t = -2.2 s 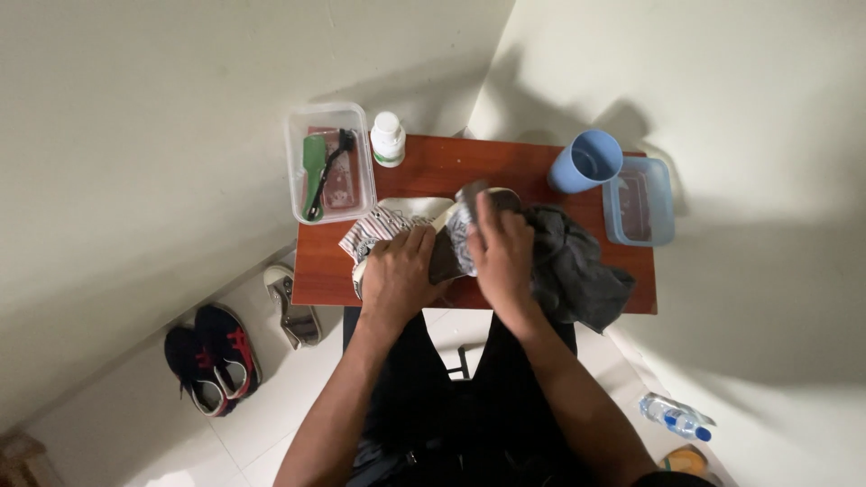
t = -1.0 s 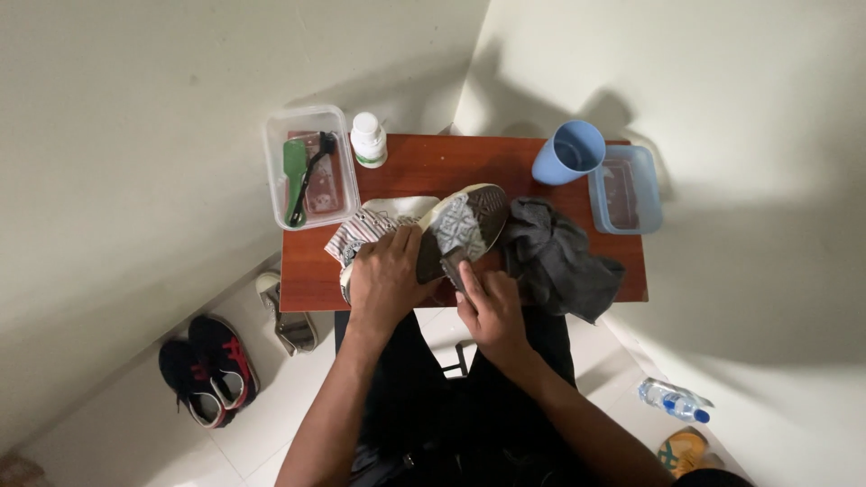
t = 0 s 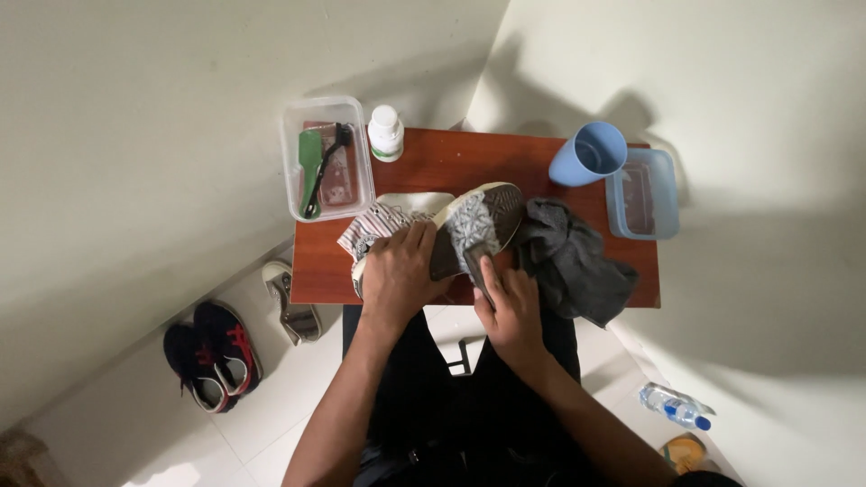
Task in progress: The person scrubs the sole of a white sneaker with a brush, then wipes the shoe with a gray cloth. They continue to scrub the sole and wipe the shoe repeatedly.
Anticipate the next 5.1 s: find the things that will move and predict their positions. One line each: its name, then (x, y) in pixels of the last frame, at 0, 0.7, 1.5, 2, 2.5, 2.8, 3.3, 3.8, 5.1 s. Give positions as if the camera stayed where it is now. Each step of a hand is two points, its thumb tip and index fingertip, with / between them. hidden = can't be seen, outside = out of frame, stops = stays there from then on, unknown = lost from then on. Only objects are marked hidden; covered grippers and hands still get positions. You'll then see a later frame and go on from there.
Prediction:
dark scrub brush with white bristles: (484, 273) (493, 268) (498, 225) (502, 268) (484, 231) (480, 255) (480, 271) (466, 232) (490, 205)
right hand: (478, 290)/(481, 255) (487, 286)/(492, 250) (487, 244)/(497, 206) (495, 284)/(505, 246) (479, 252)/(483, 212) (476, 273)/(476, 234) (475, 291)/(478, 253) (465, 248)/(465, 210) (481, 222)/(490, 184)

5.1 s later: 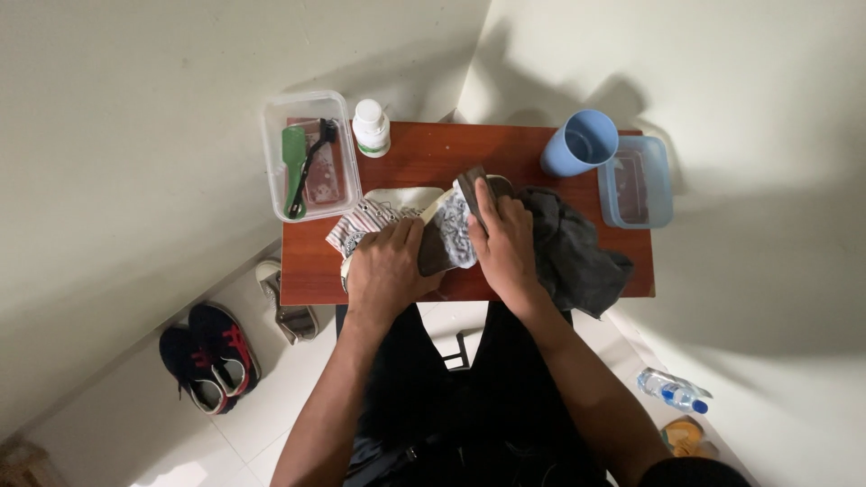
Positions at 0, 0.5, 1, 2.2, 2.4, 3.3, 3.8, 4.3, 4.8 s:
dark scrub brush with white bristles: (478, 199) (487, 225) (497, 259) (478, 206) (460, 231) (474, 259) (507, 240) (504, 240) (466, 261)
left hand: (441, 274)/(419, 224) (445, 273)/(418, 224) (445, 275)/(419, 226) (447, 279)/(418, 224) (445, 278)/(420, 225) (445, 274)/(420, 222) (434, 287)/(428, 231) (448, 281)/(433, 242) (471, 311)/(441, 274)
right hand: (470, 217)/(478, 178) (480, 244)/(486, 204) (491, 275)/(498, 238) (472, 225)/(478, 187) (457, 250)/(459, 212) (467, 279)/(472, 246) (526, 241)/(509, 237) (516, 243)/(488, 238) (474, 276)/(455, 243)

